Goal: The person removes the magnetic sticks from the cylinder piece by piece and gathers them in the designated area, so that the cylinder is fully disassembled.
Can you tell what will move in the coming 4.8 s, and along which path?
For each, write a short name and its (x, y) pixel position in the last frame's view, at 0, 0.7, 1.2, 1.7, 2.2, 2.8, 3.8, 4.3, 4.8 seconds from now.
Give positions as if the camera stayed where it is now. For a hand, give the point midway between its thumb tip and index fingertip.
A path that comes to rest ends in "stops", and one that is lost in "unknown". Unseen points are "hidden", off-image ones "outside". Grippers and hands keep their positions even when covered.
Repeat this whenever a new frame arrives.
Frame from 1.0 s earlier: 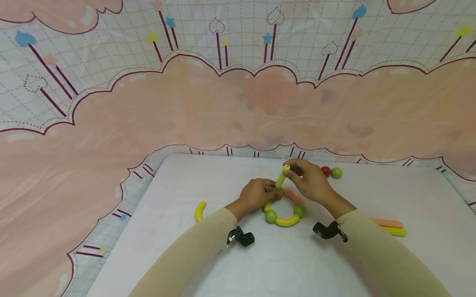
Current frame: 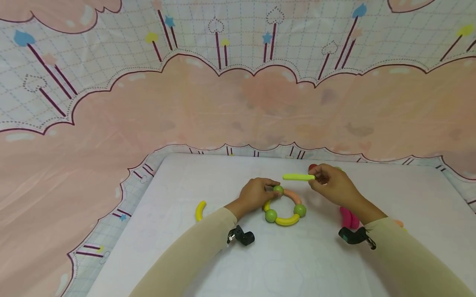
lime-green straight magnetic stick: (299, 177) (315, 183) (328, 188) (342, 193) (357, 197) (370, 202) (383, 214) stops
right hand: (305, 179) (322, 185) (335, 190) (348, 195) (362, 199) (378, 203) (393, 214) (392, 215) (375, 200)

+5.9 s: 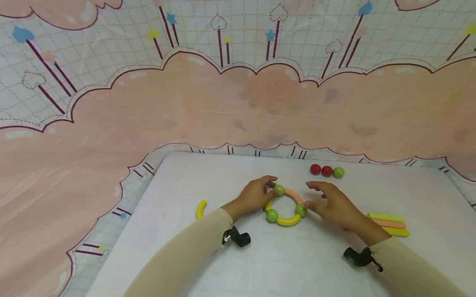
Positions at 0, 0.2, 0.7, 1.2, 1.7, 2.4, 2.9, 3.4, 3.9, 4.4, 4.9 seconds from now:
yellow curved magnetic stick: (269, 204) (269, 204) (269, 204) (269, 202) (269, 202) (266, 202) (260, 204) (254, 204) (246, 203) (233, 204) (221, 203)
left hand: (273, 185) (270, 188) (264, 205) (266, 211) (266, 211) (264, 211) (259, 207) (251, 204) (243, 204) (231, 205) (218, 204)
right hand: (300, 194) (293, 197) (275, 202) (268, 203) stops

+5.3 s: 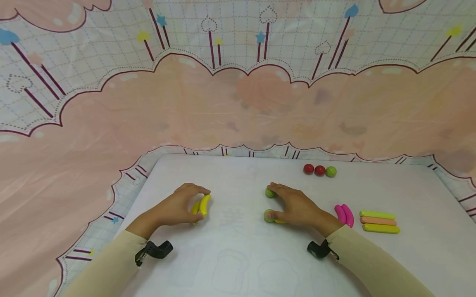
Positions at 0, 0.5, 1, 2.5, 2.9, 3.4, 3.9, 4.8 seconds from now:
yellow curved magnetic stick: (204, 204) (196, 206) (187, 209) stops
left hand: (202, 206) (194, 208) (184, 210) (202, 207) (230, 212) (260, 215) (267, 217) (260, 215)

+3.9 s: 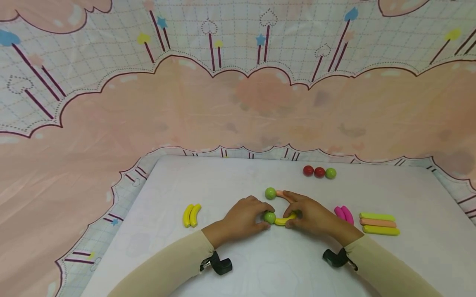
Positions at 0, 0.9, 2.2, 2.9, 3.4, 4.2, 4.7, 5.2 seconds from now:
green magnetic ball: (269, 217) (263, 215) (239, 184) (221, 174) (214, 170) (205, 168) stops
left hand: (267, 219) (260, 216) (236, 187) (219, 175) (211, 171) (201, 168) stops

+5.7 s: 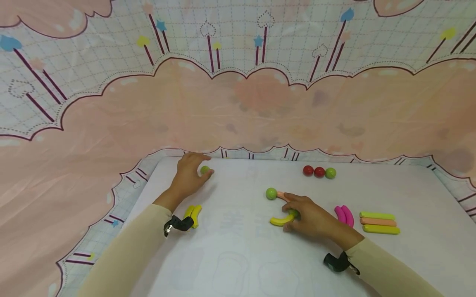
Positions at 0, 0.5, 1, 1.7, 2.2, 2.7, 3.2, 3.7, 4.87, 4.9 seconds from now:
yellow curved magnetic stick: (282, 221) (273, 222) (268, 222) (266, 218) (265, 214) (266, 213) (265, 212) (262, 211) (241, 204) (241, 204)
green magnetic ball: (295, 214) (290, 216) (285, 220) (280, 220) stops
peach curved magnetic stick: (283, 196) (284, 199) (285, 202) (288, 210) (290, 209) (290, 210) hidden hidden (291, 209) (291, 209)
green magnetic ball: (271, 194) (273, 193) (276, 194) (282, 194) (284, 195) stops
left hand: (207, 165) (237, 192) (254, 216) (264, 220) (265, 218) (266, 218) (266, 217) (262, 216) (238, 204) (238, 204)
right hand: (277, 219) (283, 216) (279, 223) (276, 221) (273, 210) (271, 212) (273, 221) (274, 222) (281, 203) (281, 203)

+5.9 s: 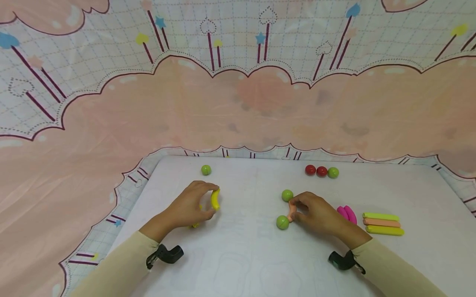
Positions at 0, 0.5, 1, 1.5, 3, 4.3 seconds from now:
yellow curved magnetic stick: (215, 199) (204, 200) (190, 205) (183, 209) hidden (181, 217)
left hand: (212, 200) (201, 201) (188, 206) (181, 210) (210, 210) (275, 224)

